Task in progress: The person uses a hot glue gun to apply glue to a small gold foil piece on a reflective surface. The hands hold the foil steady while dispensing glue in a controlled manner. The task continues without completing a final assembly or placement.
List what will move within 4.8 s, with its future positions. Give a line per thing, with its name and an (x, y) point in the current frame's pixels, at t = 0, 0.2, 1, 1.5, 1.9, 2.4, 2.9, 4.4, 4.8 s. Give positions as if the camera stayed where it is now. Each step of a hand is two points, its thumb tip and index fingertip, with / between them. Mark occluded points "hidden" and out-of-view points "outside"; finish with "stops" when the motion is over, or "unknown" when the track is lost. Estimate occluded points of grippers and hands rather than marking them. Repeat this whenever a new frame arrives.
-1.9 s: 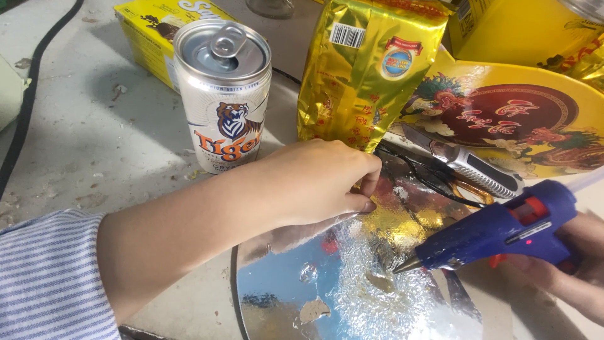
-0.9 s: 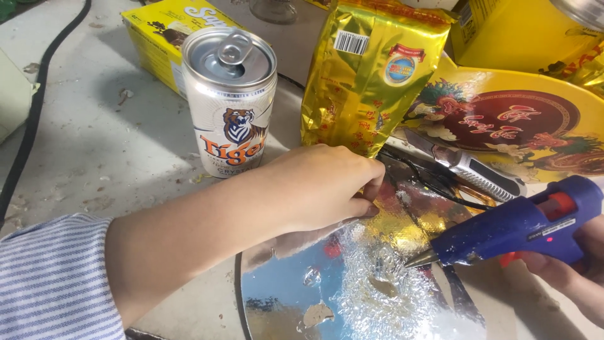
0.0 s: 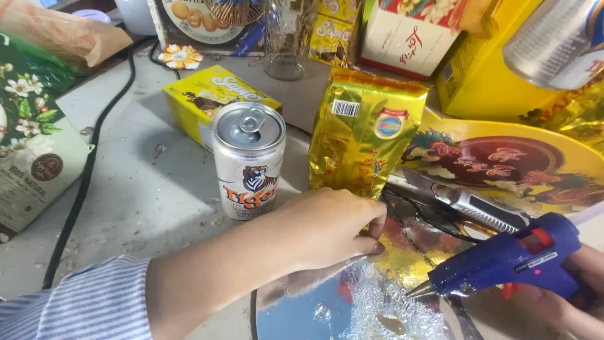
blue hot glue gun: (517, 260) (517, 261) (495, 260) (491, 270) (503, 278) (489, 271) (499, 265) (495, 270) (502, 277)
right hand: (520, 287)/(514, 249) (523, 293)/(520, 246) (509, 292)/(494, 255) (505, 302)/(489, 263) (522, 310)/(498, 265) (500, 303)/(486, 271) (514, 299)/(494, 262) (514, 304)/(494, 267) (527, 313)/(505, 260)

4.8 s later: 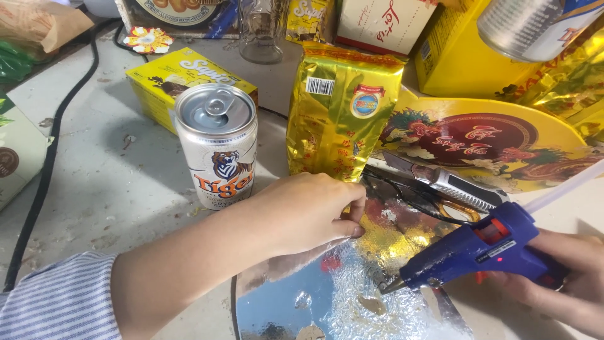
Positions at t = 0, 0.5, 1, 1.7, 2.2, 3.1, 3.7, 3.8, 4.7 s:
blue hot glue gun: (481, 250) (473, 242) (461, 233) (457, 223) (465, 220) (440, 233) (429, 234) stops
left hand: (356, 232)/(348, 227) (356, 231)/(346, 227) (356, 230)/(349, 225) (359, 233)/(350, 226) (367, 234)/(358, 227) stops
right hand: (504, 282)/(484, 234) (487, 275)/(473, 247) (474, 266)/(465, 237) (471, 256)/(475, 244) (493, 247)/(483, 227) (462, 251)/(469, 251) (454, 258)/(454, 252) (453, 259)/(454, 255) (457, 248)/(456, 256)

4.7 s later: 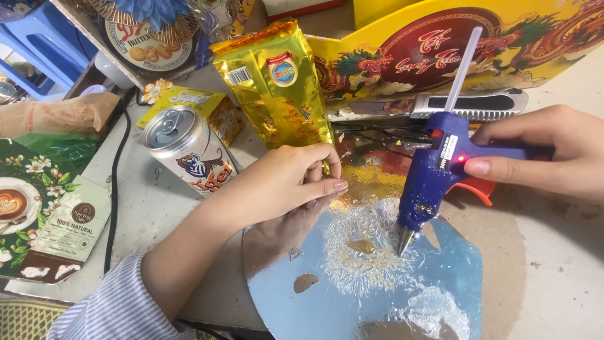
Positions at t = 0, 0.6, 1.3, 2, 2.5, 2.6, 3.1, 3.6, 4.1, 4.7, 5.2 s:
blue hot glue gun: (438, 161) (428, 166) (433, 168) (424, 165) (432, 171) (430, 171) (427, 172) (425, 173) (423, 172) (420, 173) (428, 160)
right hand: (468, 169)/(475, 178) (461, 182)/(466, 182) (464, 181)/(471, 184) (459, 181)/(460, 170) (465, 183)/(480, 191) (463, 187)/(476, 190) (457, 187)/(479, 191) (457, 190)/(478, 190) (456, 191)/(476, 191) (453, 190)/(477, 191) (462, 165)/(477, 190)

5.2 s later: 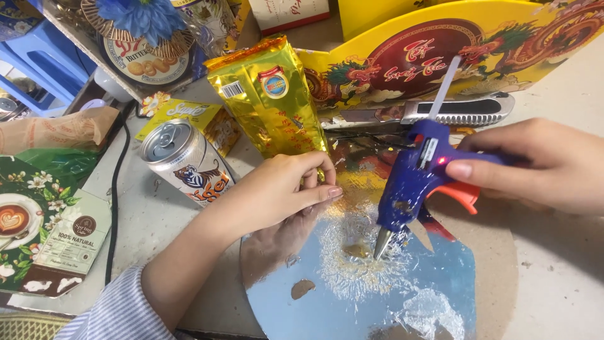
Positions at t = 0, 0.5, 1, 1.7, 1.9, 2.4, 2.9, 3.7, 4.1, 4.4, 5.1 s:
blue hot glue gun: (419, 164) (420, 177) (416, 176) (413, 173) (423, 157) (420, 171) (417, 171) (423, 171) (420, 175) (418, 174) (412, 171)
right hand: (452, 168)/(468, 192) (449, 191)/(476, 197) (444, 192)/(469, 193) (441, 185)/(466, 195) (457, 159)/(454, 168) (450, 186)/(465, 190) (445, 187)/(473, 192) (450, 176)/(472, 196) (448, 189)/(465, 194) (445, 189)/(470, 195) (440, 189)/(453, 188)

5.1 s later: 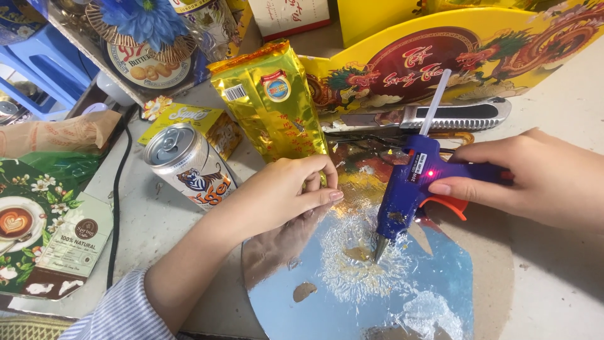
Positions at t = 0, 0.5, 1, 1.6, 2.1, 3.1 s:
blue hot glue gun: (412, 175) (426, 166) (420, 170) (413, 168) (417, 161) (406, 167)
right hand: (439, 192)/(452, 191) (455, 178)/(473, 187) (449, 185)/(458, 181) (441, 185)/(448, 179) (446, 173)/(445, 163) (436, 187)/(436, 171)

